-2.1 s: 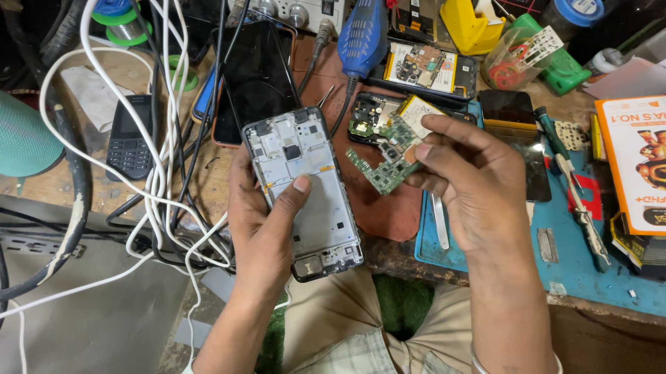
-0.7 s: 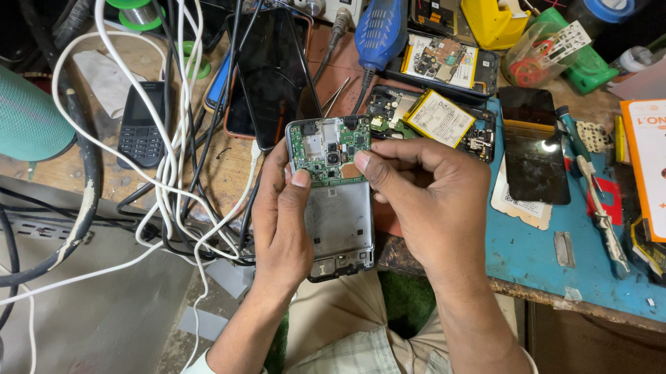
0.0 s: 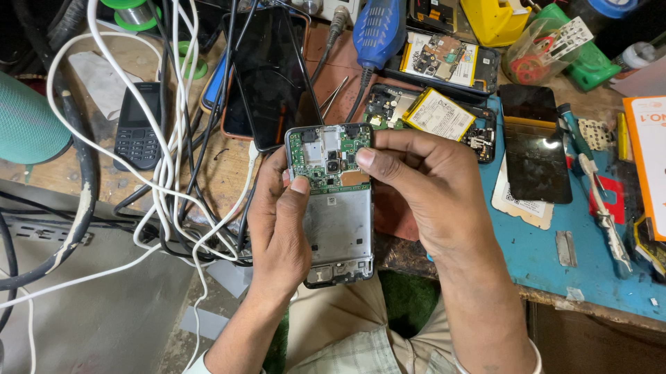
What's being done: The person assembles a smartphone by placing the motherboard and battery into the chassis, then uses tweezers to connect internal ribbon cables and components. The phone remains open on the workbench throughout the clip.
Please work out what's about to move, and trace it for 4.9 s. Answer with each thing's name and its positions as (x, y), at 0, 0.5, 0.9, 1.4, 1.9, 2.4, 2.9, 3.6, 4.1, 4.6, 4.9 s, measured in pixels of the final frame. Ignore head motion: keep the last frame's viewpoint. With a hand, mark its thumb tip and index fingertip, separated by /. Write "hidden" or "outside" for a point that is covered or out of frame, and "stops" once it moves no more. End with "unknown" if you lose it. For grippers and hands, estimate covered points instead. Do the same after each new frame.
silver smartphone chassis: (333, 205) (342, 199) (365, 207) (360, 201) (348, 172) (376, 185) (385, 192) stops
green motherboard: (330, 160) (340, 156) (361, 161) (353, 153) (315, 142) (338, 164) (346, 171) stops
small green charging board: (384, 118) (384, 118) (384, 118) (384, 118) (384, 118) (384, 118) (384, 118) (385, 120) (408, 105) (435, 206) (447, 228)
left hand: (300, 179)/(305, 143) (318, 180)/(318, 144) (340, 193)/(340, 192) (336, 189)/(340, 180) (315, 174)/(302, 158) (350, 202)/(306, 167) (371, 203)/(316, 148) (366, 202)/(346, 171) (363, 200)/(346, 170) (362, 204)/(345, 171) (424, 261)/(399, 226)
right hand: (368, 160)/(365, 139) (372, 169)/(367, 140) (387, 168)/(380, 129) (367, 180)/(393, 115) (384, 249)/(429, 170) (401, 255)/(437, 172) (394, 252)/(430, 176) (397, 138)/(397, 119) (419, 122)/(416, 110) (456, 207)/(450, 185) (460, 233)/(463, 213)

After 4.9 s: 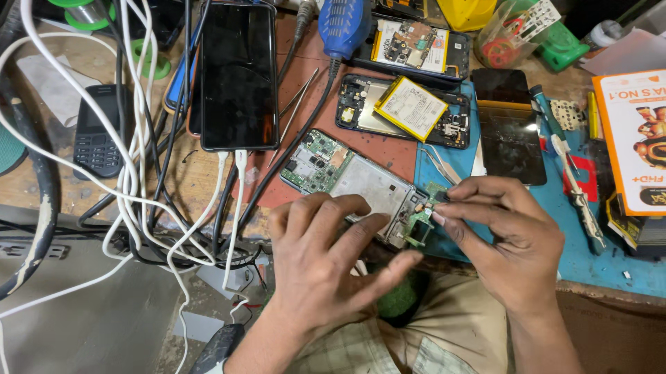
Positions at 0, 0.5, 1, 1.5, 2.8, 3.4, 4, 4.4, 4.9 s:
small green charging board: (425, 218) (412, 215) (412, 217) stops
left hand: (408, 251)/(381, 218) (403, 247)/(381, 219) (404, 251)/(386, 222) (408, 259)/(382, 218) (399, 262)/(383, 228) (398, 265)/(391, 243) stops
right hand: (442, 221)/(444, 201) (438, 221)/(447, 194) (429, 211)/(433, 188) (432, 206)/(434, 187) (421, 212)/(427, 189) (420, 213)/(424, 191) (460, 218)/(441, 199) (446, 240)/(431, 212) (436, 256)/(408, 218)

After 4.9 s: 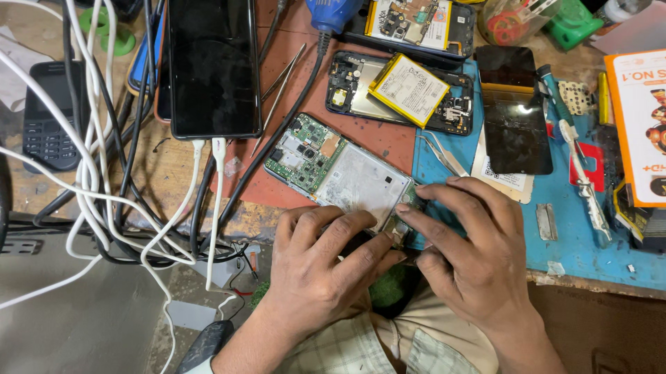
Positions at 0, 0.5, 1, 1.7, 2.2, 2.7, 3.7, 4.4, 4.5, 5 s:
white battery with yellow edges: (409, 89) (409, 89) (409, 89) (407, 88) (411, 119) (364, 190) stops
left hand: (395, 258)/(384, 240) (393, 258)/(384, 238) (391, 258)/(381, 238) (387, 254)/(389, 229) (381, 249)/(366, 207) (358, 235)/(316, 181) (356, 257)/(341, 184) (346, 262)/(346, 185) (346, 262)/(346, 186) (339, 249)/(341, 182)
right hand: (431, 247)/(403, 209) (454, 239)/(435, 200) (436, 238)/(420, 206) (403, 122)/(425, 80) (408, 153)/(435, 109) (369, 226)/(387, 184) (391, 202)/(385, 179) (385, 191)/(360, 146) (383, 190)/(360, 146) (355, 228)/(356, 154)

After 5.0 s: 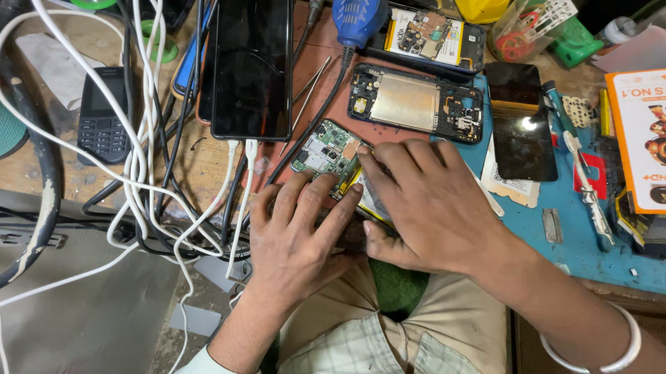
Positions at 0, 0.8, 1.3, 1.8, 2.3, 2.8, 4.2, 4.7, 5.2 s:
black loudspeaker module: (363, 92) (363, 92) (363, 92) (369, 85) (480, 149) (453, 200) (424, 217) (383, 138) (385, 140)
curved silver tweezers: (488, 195) (488, 195) (488, 195) (488, 195) (488, 195) (488, 195) (488, 195) (476, 185) (467, 177)
black phone midframe with metal plate: (415, 103) (415, 103) (415, 103) (403, 91) (413, 101) stops
right hand: (368, 230)/(371, 160) (373, 219)/(363, 157) (382, 102)/(381, 73) (363, 104)/(399, 56) (482, 151)/(486, 140) (462, 218)/(474, 189) (418, 228)/(430, 184) (406, 159)/(413, 144) (484, 208)/(502, 189)

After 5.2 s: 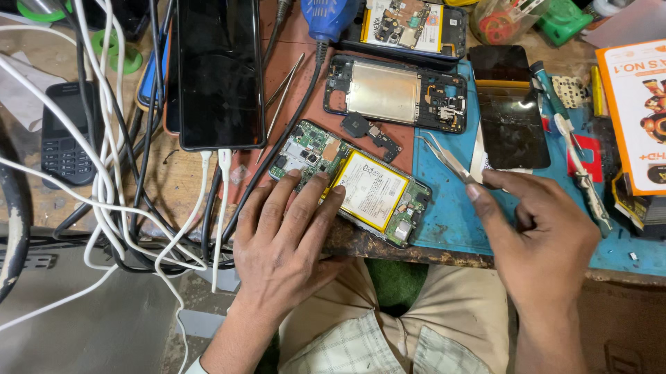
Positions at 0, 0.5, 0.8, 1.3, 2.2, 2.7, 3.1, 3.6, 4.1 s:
curved silver tweezers: (458, 168) (511, 182) (525, 214) (471, 262) (469, 261) (467, 264) (466, 265) (466, 270) (469, 265)
right hand: (479, 198)/(496, 176) (507, 190)/(525, 185) (477, 212)/(485, 199) (431, 248)/(438, 217) (424, 251)/(437, 234) (426, 251)/(438, 237) (423, 249)/(437, 238) (414, 264)/(428, 245) (418, 252)/(433, 239)

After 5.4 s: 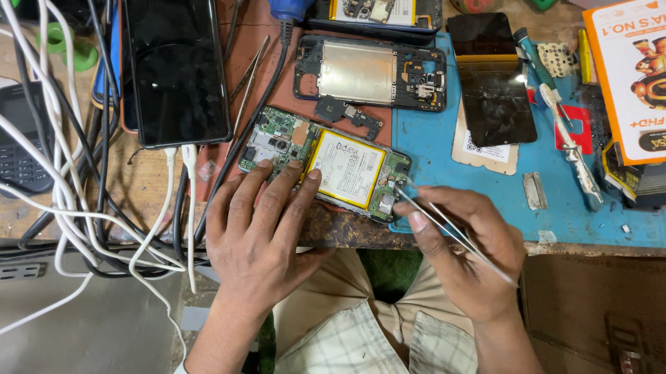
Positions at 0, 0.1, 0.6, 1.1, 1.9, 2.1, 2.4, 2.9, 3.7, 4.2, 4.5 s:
curved silver tweezers: (457, 234) (458, 237) (456, 224) (454, 241) (447, 249) (445, 249) stops
right hand: (413, 218)/(425, 187) (406, 223)/(415, 198) (413, 213)/(426, 189) (411, 228)/(420, 205) (403, 230)/(410, 208) (399, 233)/(408, 211) (402, 230)/(410, 207) (395, 242)/(403, 215) (403, 231)/(405, 207) (397, 241)/(406, 217) (401, 234)/(410, 213)

